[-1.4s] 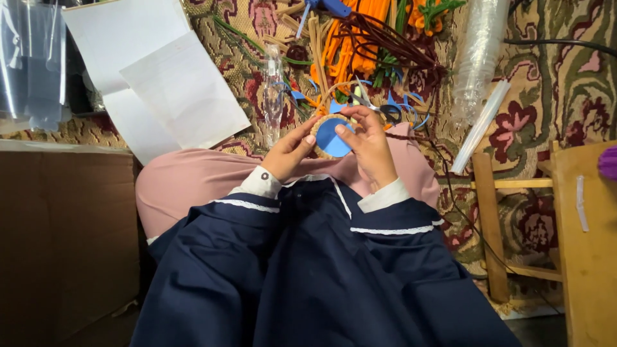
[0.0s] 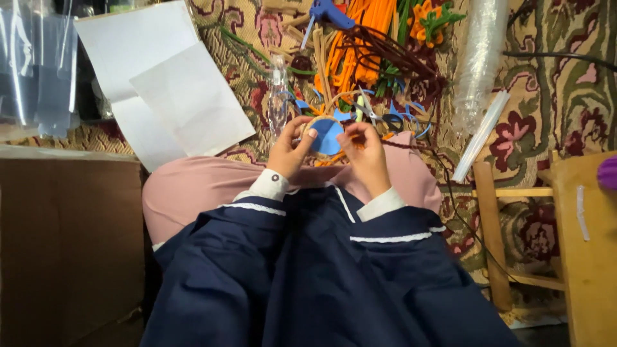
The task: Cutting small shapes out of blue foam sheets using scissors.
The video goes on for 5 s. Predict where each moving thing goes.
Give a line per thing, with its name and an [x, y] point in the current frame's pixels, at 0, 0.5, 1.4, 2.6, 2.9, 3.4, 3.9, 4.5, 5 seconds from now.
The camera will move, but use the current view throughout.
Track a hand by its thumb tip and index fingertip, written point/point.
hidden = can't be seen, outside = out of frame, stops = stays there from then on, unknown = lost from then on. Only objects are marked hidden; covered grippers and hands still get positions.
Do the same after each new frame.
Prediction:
blue foam circle: [327, 137] [335, 148] [312, 127] [354, 141] [344, 137] [352, 135] [359, 135] [359, 137] [360, 141]
small tan woven basket: [323, 133] [306, 121] [303, 111] [305, 122] stops
black-handled scissors: [379, 118] [379, 118] [378, 110] [412, 122] [416, 136] [387, 170] stops
left hand: [313, 133]/[310, 120] [334, 132]/[331, 116] [307, 118]/[306, 119] [355, 137]/[349, 122] [345, 127]/[340, 120] [358, 129]/[350, 124] [365, 130]/[356, 127] [364, 131]/[356, 128] [367, 134]/[358, 133]
right hand: [335, 136]/[346, 130] [345, 145]/[349, 140] [375, 130]/[390, 110] [371, 137]/[393, 123] [377, 153]/[392, 127] [363, 197]/[366, 169] [361, 189]/[363, 165] [361, 187]/[365, 168] [364, 189]/[370, 172]

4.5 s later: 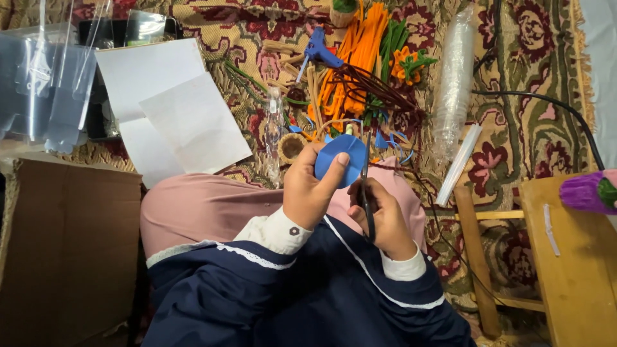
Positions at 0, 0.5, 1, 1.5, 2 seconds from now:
blue foam circle: [341, 161] [342, 164] [343, 168] [343, 175] [340, 178]
black-handled scissors: [365, 188] [369, 191] [374, 192] [380, 195] [383, 202]
left hand: [345, 156]/[338, 154] [347, 157]/[340, 158] [351, 162]/[343, 162] [353, 169]/[346, 166] [351, 170]/[344, 167]
right hand: [344, 208]/[349, 192] [347, 211]/[353, 196] [356, 215]/[363, 199] [367, 221]/[375, 206] [371, 227]/[378, 211]

